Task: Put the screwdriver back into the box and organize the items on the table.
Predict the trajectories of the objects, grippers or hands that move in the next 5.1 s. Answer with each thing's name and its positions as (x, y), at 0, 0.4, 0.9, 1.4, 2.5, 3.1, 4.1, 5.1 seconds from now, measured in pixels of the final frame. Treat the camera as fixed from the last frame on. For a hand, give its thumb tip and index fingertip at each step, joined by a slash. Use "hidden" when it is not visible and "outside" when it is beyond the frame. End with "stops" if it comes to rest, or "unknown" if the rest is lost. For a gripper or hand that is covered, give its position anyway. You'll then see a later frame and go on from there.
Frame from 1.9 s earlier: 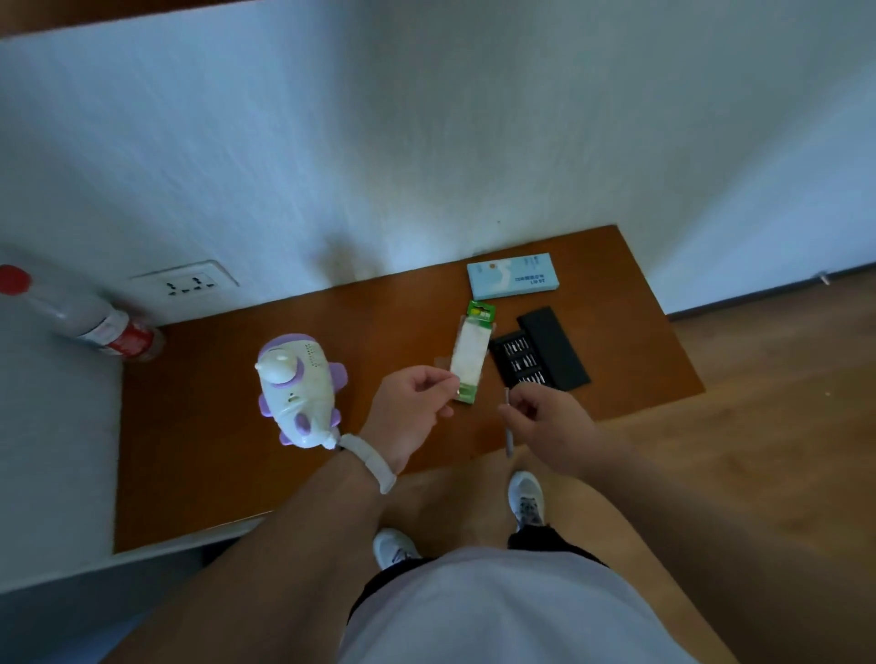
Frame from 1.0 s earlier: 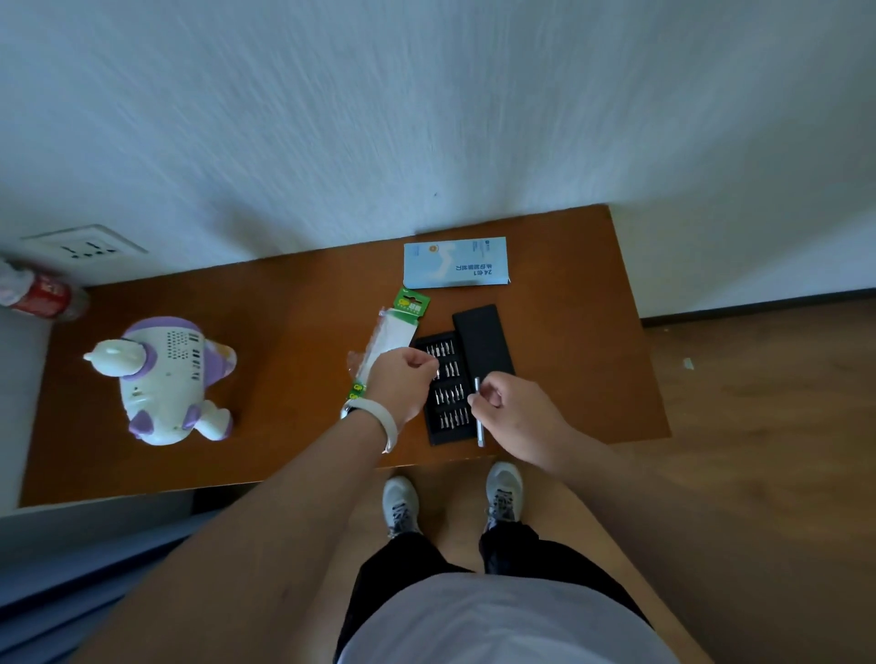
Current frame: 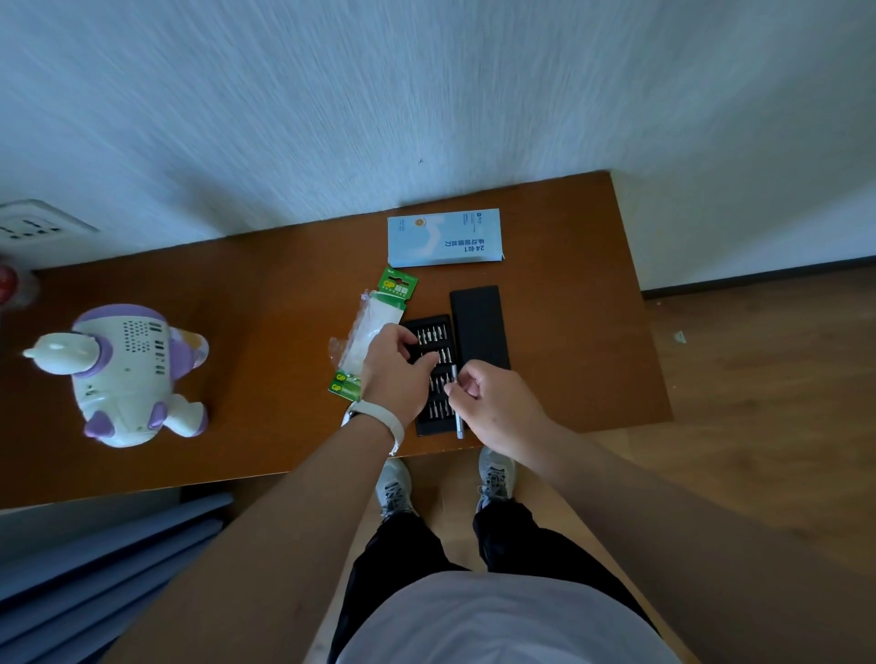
silver screwdriver handle: (457, 401) (460, 401) (459, 397) (416, 378) (417, 381) (415, 370) hidden (368, 320)
black screwdriver bit tray: (433, 374) (433, 374) (433, 374) (433, 374) (434, 373) (434, 374) (426, 355) (395, 329)
left hand: (433, 350)/(417, 342) (427, 356)/(421, 353) (424, 358)/(408, 350) (423, 402)/(414, 390) (408, 363)/(403, 370) (423, 375)/(397, 362) (448, 381)/(409, 359) (400, 330)/(391, 308)
right hand: (448, 383)/(463, 399) (451, 382)/(465, 398) (448, 378)/(463, 394) (407, 362)/(422, 374) (435, 372)/(443, 355) (478, 368)/(494, 340) (481, 364)/(520, 326) (487, 336)/(493, 324)

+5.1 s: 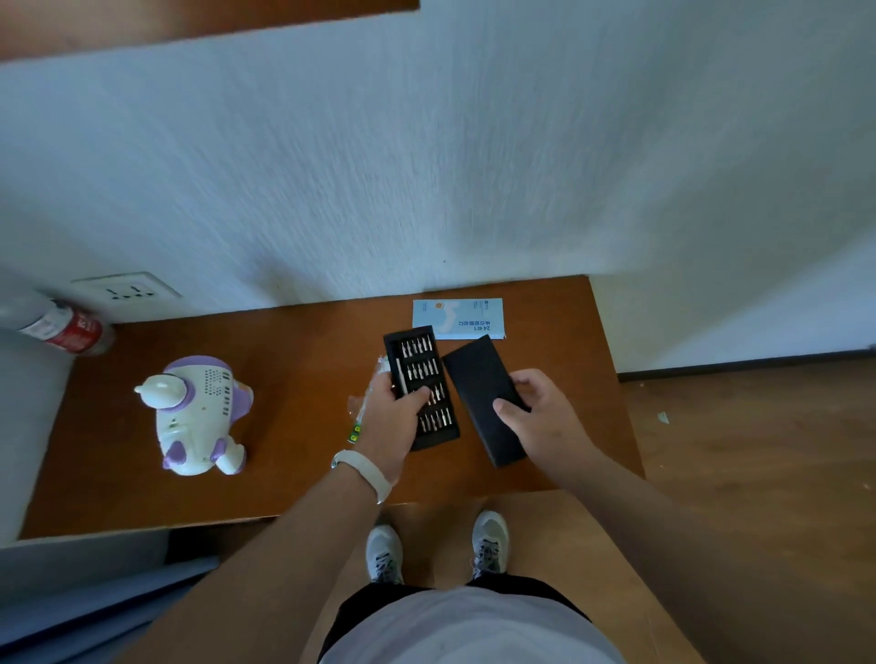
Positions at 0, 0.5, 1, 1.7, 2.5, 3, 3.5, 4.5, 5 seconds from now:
silver screwdriver handle: (401, 379) (380, 335) (371, 334) (351, 331) (329, 331) (348, 348) (354, 364) hidden hidden
black screwdriver bit tray: (422, 387) (398, 326) (385, 321) (370, 323) (347, 319) (360, 332) (366, 345) (379, 395) hidden
black screwdriver case sleeve: (490, 400) (451, 415) (454, 424) (438, 422) (428, 425) (429, 417) (446, 407) (456, 407) (433, 404)
left hand: (425, 388)/(419, 370) (383, 330)/(397, 320) (370, 318)/(374, 307) (355, 321)/(359, 312) (332, 318)/(333, 312) (344, 334)/(349, 322) (344, 320)/(348, 310) (415, 395)/(370, 351) (420, 397)/(374, 351)
right hand: (494, 396)/(499, 387) (462, 401)/(459, 393) (465, 410)/(459, 400) (455, 405)/(452, 413) (450, 404)/(453, 422) (444, 386)/(450, 401) (454, 375)/(461, 376) (473, 387)/(491, 368) (460, 373)/(481, 360)

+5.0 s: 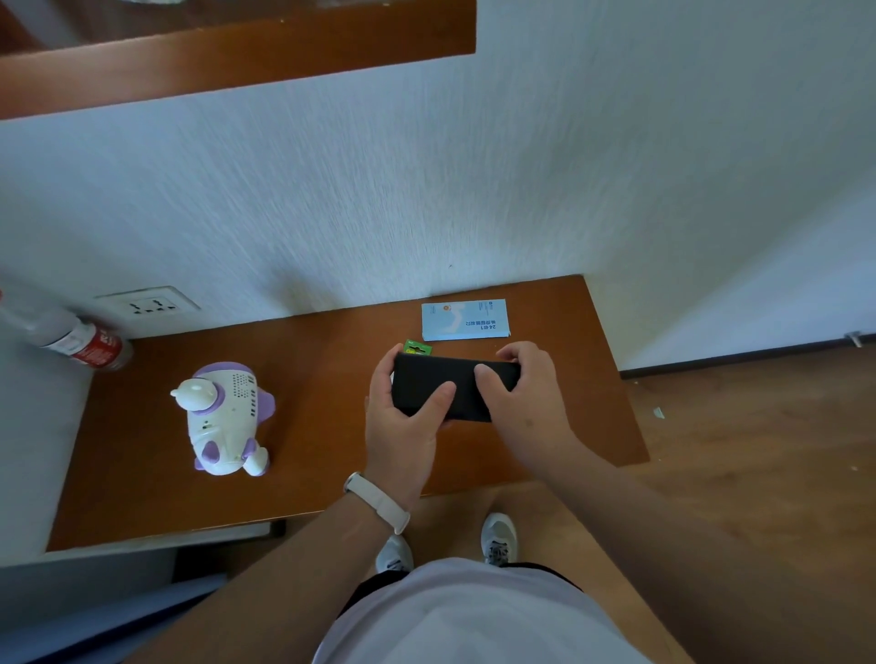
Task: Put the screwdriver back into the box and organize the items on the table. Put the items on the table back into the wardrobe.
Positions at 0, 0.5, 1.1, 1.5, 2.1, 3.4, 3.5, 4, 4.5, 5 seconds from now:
black screwdriver case sleeve: (457, 389) (401, 409) (331, 429) (324, 447) (332, 440) (398, 389) (401, 388) (410, 391) (400, 378) (438, 362)
green and white battery package: (416, 350) (416, 350) (416, 350) (299, 385) (235, 405) (400, 333) (411, 327) (434, 322) (415, 309) (416, 324)
light blue cardboard box: (465, 319) (465, 319) (465, 319) (465, 319) (465, 319) (464, 320) (464, 320) (470, 340) (476, 376) (509, 381)
left hand: (446, 383)/(400, 344) (383, 389)/(357, 370) (325, 418)/(323, 399) (315, 433)/(315, 420) (323, 427)/(324, 419) (394, 376)/(386, 372) (397, 376)/(390, 371) (408, 377)/(394, 375) (399, 365)/(391, 358) (440, 349)/(439, 339)
right hand: (479, 361)/(498, 349) (426, 409)/(434, 414) (398, 415)/(415, 422) (358, 422)/(404, 408) (344, 442)/(375, 425) (468, 336)/(478, 302) (464, 342)/(474, 296) (478, 360)/(488, 324) (476, 379)/(486, 375) (498, 385)/(513, 384)

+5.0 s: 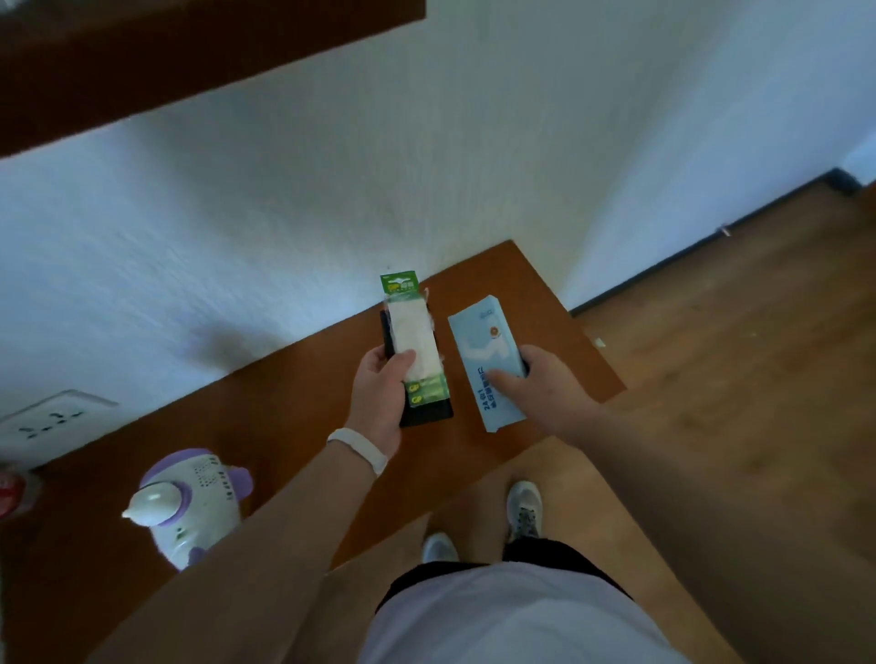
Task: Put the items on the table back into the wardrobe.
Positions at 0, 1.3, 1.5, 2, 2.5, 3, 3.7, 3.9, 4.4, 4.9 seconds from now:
black screwdriver case sleeve: (415, 368) outside outside outside outside outside outside outside outside outside
green and white battery package: (415, 340) outside outside outside outside outside outside outside outside outside
light blue cardboard box: (491, 363) outside outside outside outside outside outside outside outside outside
left hand: (413, 355)/(407, 345) outside outside outside outside outside outside outside outside outside
right hand: (484, 370)/(496, 364) outside outside outside outside outside outside outside outside outside

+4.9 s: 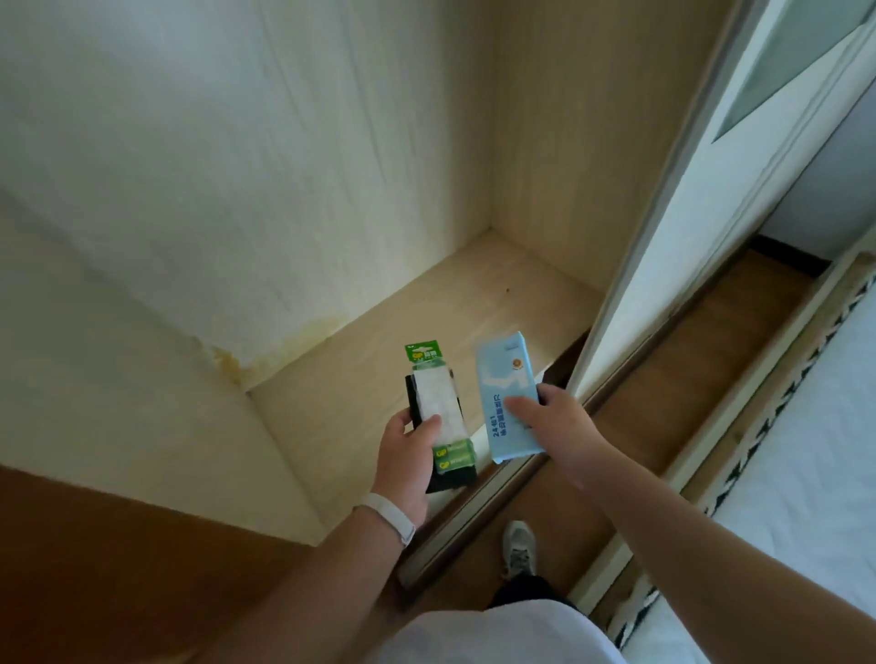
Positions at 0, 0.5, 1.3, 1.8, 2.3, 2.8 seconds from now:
black screwdriver case sleeve: (439, 430) (429, 357) (421, 387) (420, 378) (427, 375) (427, 375)
green and white battery package: (439, 405) (421, 336) (407, 375) (404, 370) (408, 368) (400, 387)
light blue cardboard box: (511, 397) (501, 327) (462, 355) (451, 354) stops
left hand: (440, 422)/(430, 411) (426, 348)/(423, 337) (411, 382)/(405, 384) (410, 375)/(406, 377) (418, 372)/(421, 381) (407, 393)/(404, 396)
right hand: (508, 397)/(508, 402) (501, 330)/(500, 333) (462, 358)/(464, 360) (453, 355)/(454, 356) (456, 356)/(464, 352) (454, 359)/(461, 354)

